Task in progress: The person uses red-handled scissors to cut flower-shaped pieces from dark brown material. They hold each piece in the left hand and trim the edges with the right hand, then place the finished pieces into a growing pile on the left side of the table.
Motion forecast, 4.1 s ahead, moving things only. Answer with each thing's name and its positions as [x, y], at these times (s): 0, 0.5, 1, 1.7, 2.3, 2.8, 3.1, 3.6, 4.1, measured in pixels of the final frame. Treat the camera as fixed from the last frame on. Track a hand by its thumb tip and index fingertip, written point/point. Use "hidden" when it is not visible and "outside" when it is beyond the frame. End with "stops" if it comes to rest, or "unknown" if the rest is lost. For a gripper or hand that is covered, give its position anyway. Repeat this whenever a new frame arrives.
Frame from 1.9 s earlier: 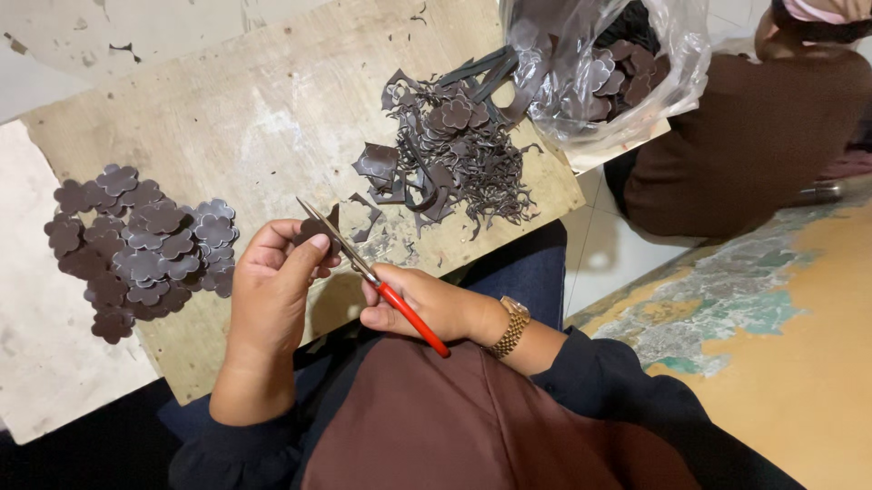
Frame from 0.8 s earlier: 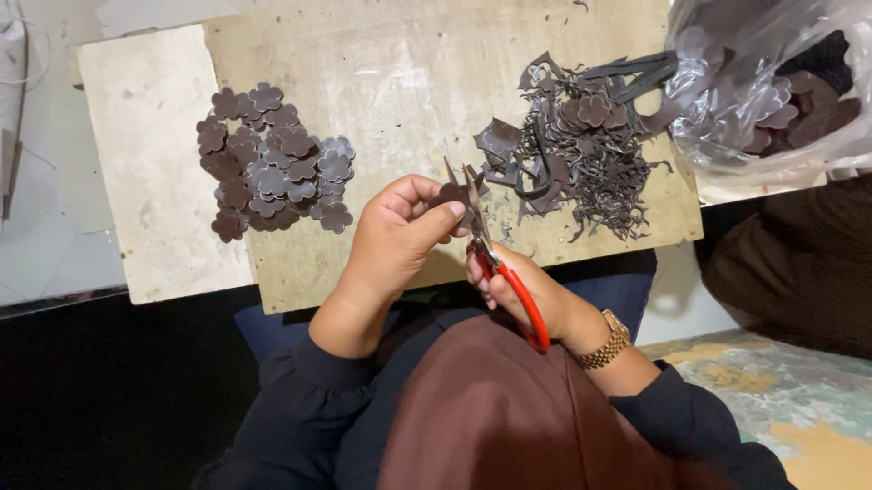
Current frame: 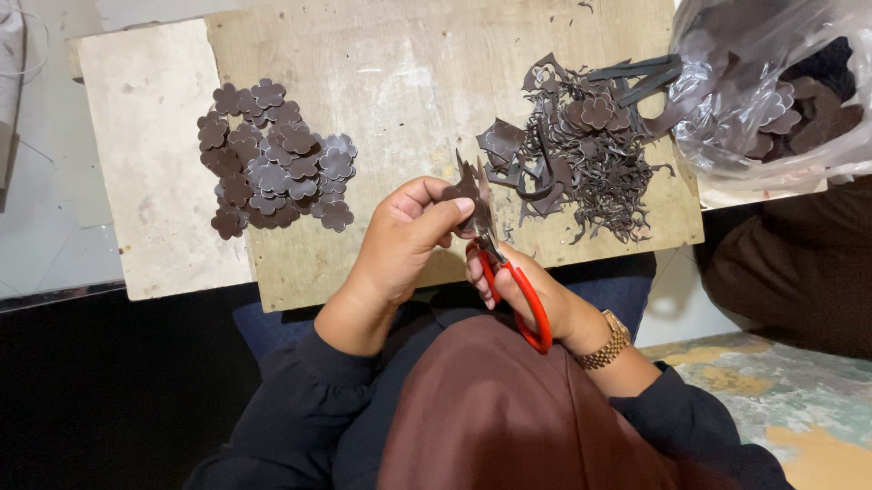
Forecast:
red-handled scissors: [493, 253] [492, 239] [492, 219] [530, 279] [530, 270] [529, 268] [535, 260] [527, 255] [525, 253]
small brown flower-shaped piece: [465, 199] [460, 182] [455, 160] [491, 222] [487, 218] [487, 216] [488, 202] stops
left hand: [463, 202]/[463, 204] [458, 189]/[456, 191] [457, 165]/[454, 167] [489, 220]/[487, 225] [483, 211]/[483, 214] [488, 211]/[484, 212] [489, 201]/[486, 202] stops
right hand: [502, 273]/[471, 277] [493, 254]/[479, 272] [492, 232]/[485, 255] [525, 295]/[520, 314] [525, 282]/[521, 296] [527, 279]/[523, 293] [536, 277]/[527, 292] [531, 273]/[518, 286] [529, 270]/[515, 285]

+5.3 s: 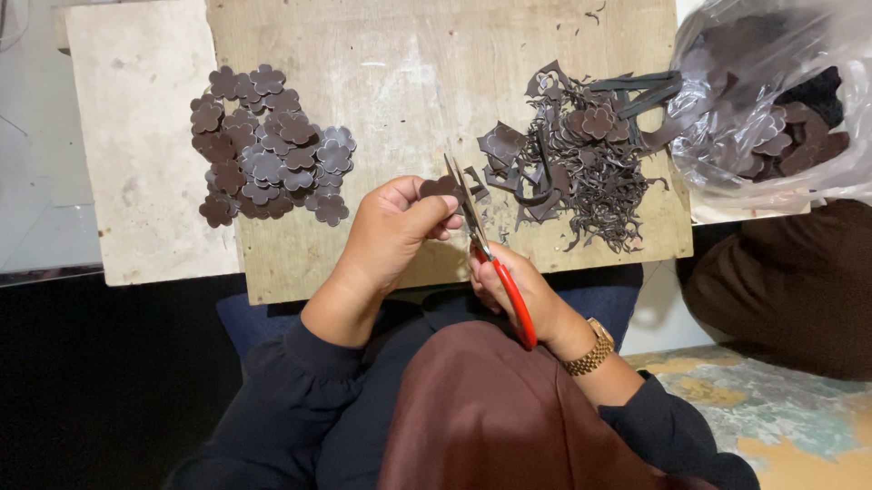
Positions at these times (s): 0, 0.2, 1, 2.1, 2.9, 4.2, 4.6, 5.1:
red-handled scissors: [485, 250] [486, 252] [485, 249] [480, 254] [472, 255] [470, 263] [465, 268] [447, 275]
small brown flower-shaped piece: [440, 192] [440, 194] [444, 192] [428, 188] [425, 192] [433, 203] [428, 209] [415, 212]
left hand: [448, 198]/[446, 203] [447, 201]/[445, 205] [445, 200]/[443, 208] [431, 195]/[427, 207] [429, 198]/[425, 210] [435, 208]/[437, 210] [429, 213]/[431, 215] [411, 214]/[415, 213]
right hand: [481, 267]/[475, 280] [482, 269]/[474, 280] [483, 270]/[472, 280] [478, 269]/[473, 286] [474, 270]/[468, 289] [470, 282]/[454, 291] [468, 287]/[455, 302] [450, 296]/[432, 310]

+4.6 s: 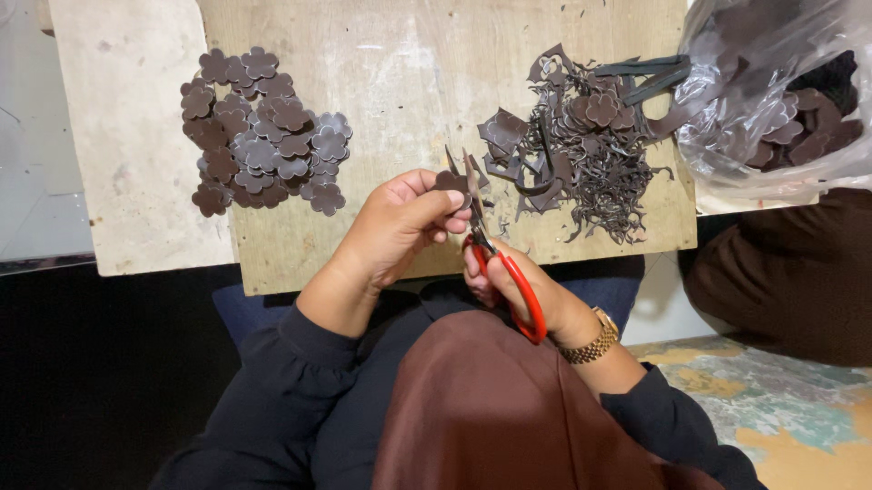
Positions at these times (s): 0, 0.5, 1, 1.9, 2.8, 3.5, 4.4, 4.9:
red-handled scissors: [486, 245] [471, 251] [476, 218] [471, 214] [477, 213] [602, 183] [653, 171] [658, 172]
small brown flower-shaped piece: [452, 189] [441, 192] [447, 166] [432, 155] [411, 169] hidden hidden hidden
left hand: [453, 194]/[454, 195] [437, 193]/[440, 192] [447, 169]/[448, 172] [431, 158]/[425, 163] [402, 162]/[411, 165] [406, 213]/[369, 156] [515, 179]/[469, 104] [515, 125]/[505, 104]
right hand: [490, 262]/[474, 277] [475, 269]/[453, 284] [484, 237]/[455, 255] [469, 226]/[462, 250] [469, 226]/[471, 246] [589, 185]/[572, 204] [641, 167]/[614, 184] [639, 173]/[615, 189]

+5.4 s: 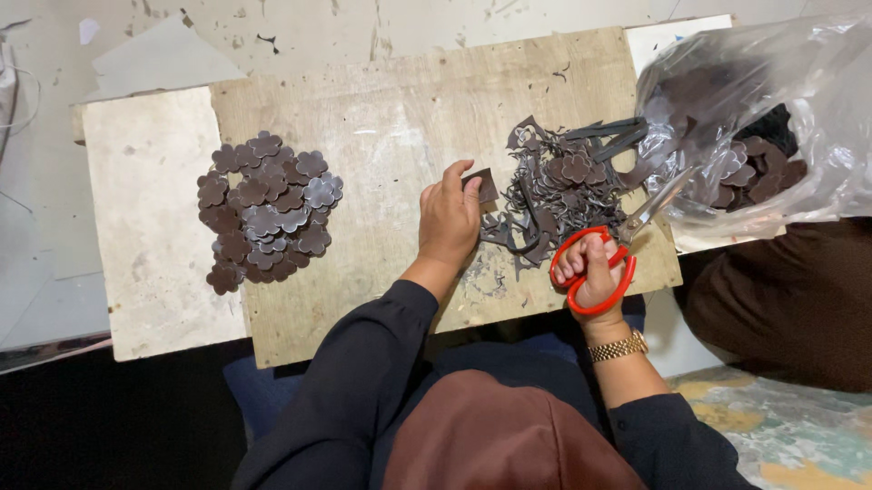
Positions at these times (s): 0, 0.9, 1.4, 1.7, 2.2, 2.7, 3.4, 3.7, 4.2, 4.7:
red-handled scissors: [620, 238] [614, 235] [616, 233] [617, 235] [590, 221] [525, 210] [505, 256] [504, 254] [499, 254] [494, 254]
brown rectangular leather piece: [478, 186] [474, 186] [477, 173] [462, 156] [434, 150] [435, 130] [474, 175] [471, 189] [465, 186] [460, 186]
left hand: [477, 183]/[469, 165] [478, 194]/[461, 156] [456, 177]/[461, 166] [453, 177]/[460, 160] [436, 164]/[435, 141] [426, 154]/[427, 117] [473, 195]/[465, 156] [471, 200]/[436, 137] [467, 196]/[435, 147] [464, 196]/[430, 151]
right hand: [599, 237]/[585, 252] [590, 232]/[580, 250] [589, 233]/[582, 256] [589, 234]/[582, 257] [557, 226]/[555, 251] [489, 240]/[502, 211] [514, 289]/[462, 255] [510, 280]/[460, 258] [508, 280]/[464, 267] [502, 281]/[472, 285]

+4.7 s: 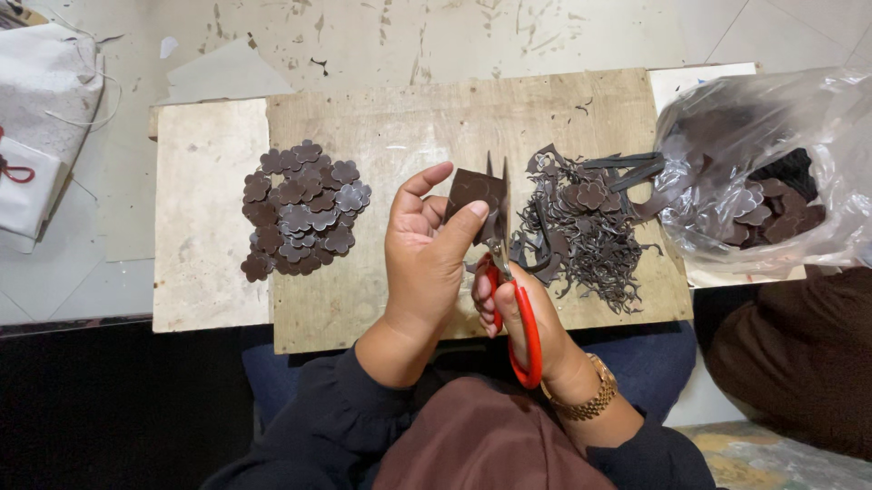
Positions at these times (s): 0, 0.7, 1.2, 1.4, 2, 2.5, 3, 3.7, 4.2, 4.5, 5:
brown rectangular leather piece: [476, 201] [466, 202] [474, 205] [472, 205] [468, 207] [473, 211] [471, 211] [478, 217] [483, 230] stops
left hand: [477, 209]/[451, 167] [462, 208]/[437, 165] [474, 215]/[444, 165] [471, 216]/[443, 166] [464, 215]/[430, 163] [469, 217]/[435, 165] [469, 214]/[435, 166] [474, 221]/[444, 174] [480, 232]/[473, 223] [478, 230]/[469, 228] [482, 229]/[469, 231]
right hand: [505, 289]/[480, 295] [492, 295]/[486, 310] [502, 290]/[487, 301] [503, 289]/[487, 303] [500, 296]/[494, 308] [505, 298]/[490, 309] [501, 292]/[487, 304] [505, 297]/[487, 304] [524, 303]/[475, 290] [516, 294]/[483, 304] [508, 289]/[483, 301]

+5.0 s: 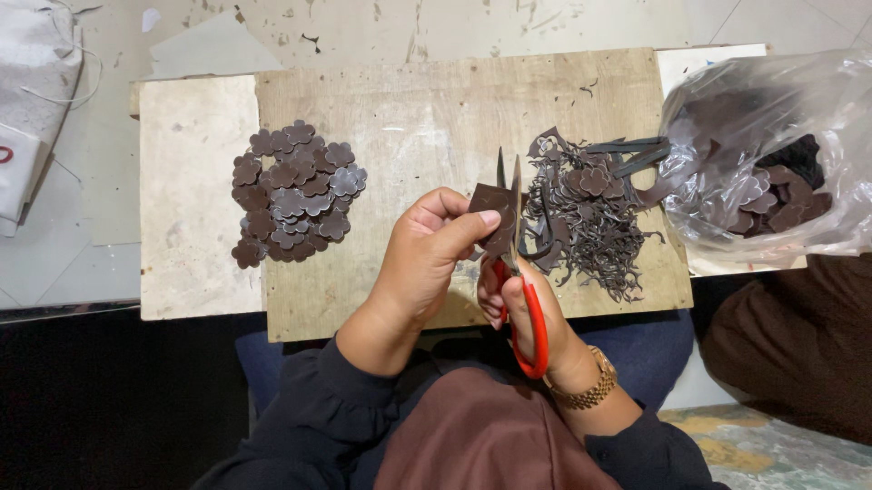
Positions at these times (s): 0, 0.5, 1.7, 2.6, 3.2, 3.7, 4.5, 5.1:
brown rectangular leather piece: [493, 218] [484, 212] [462, 207] [459, 199] [457, 201] [458, 207] stops
left hand: [488, 218]/[474, 219] [476, 205]/[471, 209] [473, 207]/[466, 203] [471, 202]/[455, 173] [465, 203]/[448, 169] [470, 213]/[452, 174] [469, 215]/[450, 177] [470, 213]/[453, 181]
right hand: [515, 280]/[488, 291] [513, 282]/[496, 292] [503, 284]/[489, 295] stops

